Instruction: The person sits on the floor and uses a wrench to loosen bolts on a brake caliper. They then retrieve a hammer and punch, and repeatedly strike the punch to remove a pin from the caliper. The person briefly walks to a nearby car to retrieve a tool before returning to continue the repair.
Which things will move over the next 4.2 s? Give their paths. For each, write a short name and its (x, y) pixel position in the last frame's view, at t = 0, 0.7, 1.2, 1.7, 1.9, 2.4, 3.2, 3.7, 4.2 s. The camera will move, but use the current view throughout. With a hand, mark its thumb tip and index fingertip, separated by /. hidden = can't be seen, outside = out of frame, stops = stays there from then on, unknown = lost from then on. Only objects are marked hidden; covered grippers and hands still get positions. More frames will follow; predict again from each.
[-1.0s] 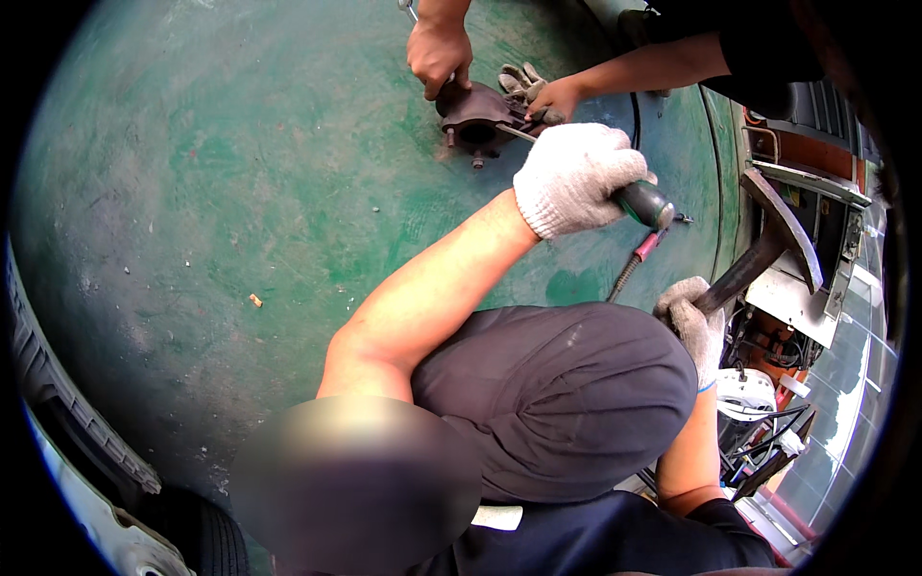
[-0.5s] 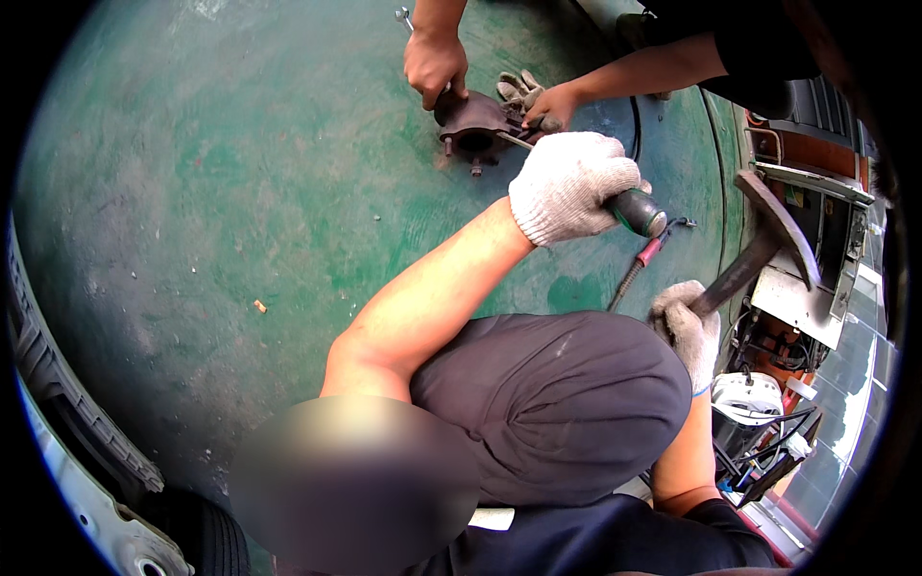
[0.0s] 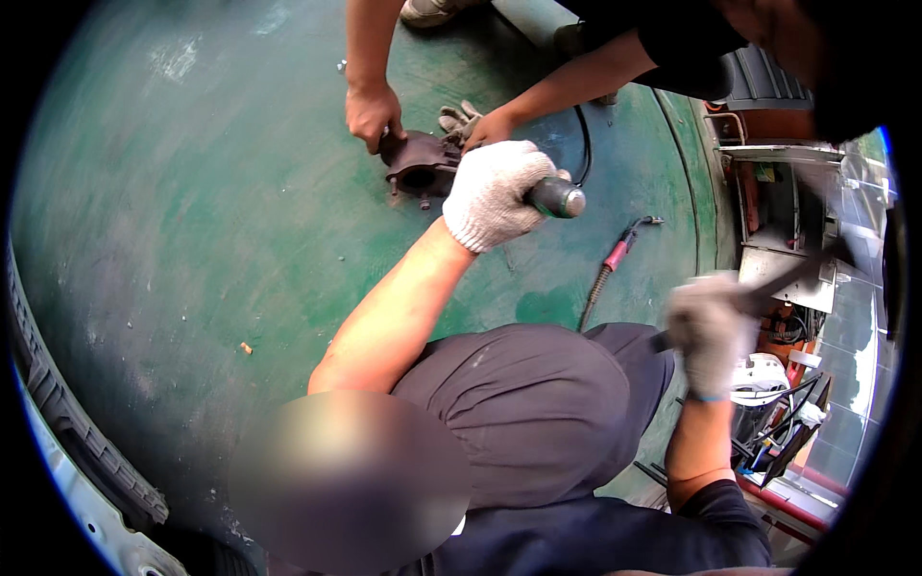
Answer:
green-handled screwdriver used as a punch: (536, 190) (551, 198) (529, 163) (510, 158) (484, 149) (381, 149) (413, 170) (525, 231) (532, 226)
rusty metal hammer: (785, 279) (650, 287) (839, 296) (748, 274) (666, 289) (679, 281) (666, 273) (707, 273) (698, 272)
left hand: (548, 200)/(554, 182) (565, 210)/(567, 191) (552, 177)/(542, 163) (548, 165)/(524, 159) (526, 152)/(508, 132) (401, 94)/(385, 134) (453, 133)/(435, 146) (563, 235)/(547, 216) (561, 238)/(556, 226)
right hand: (694, 307)/(683, 324) (614, 333)/(616, 350) (745, 305)/(732, 339) (646, 316)/(642, 329) (609, 339)/(607, 349) (622, 336)/(617, 346) (611, 337)/(608, 345) (620, 317)/(616, 311) (620, 321)/(616, 320)

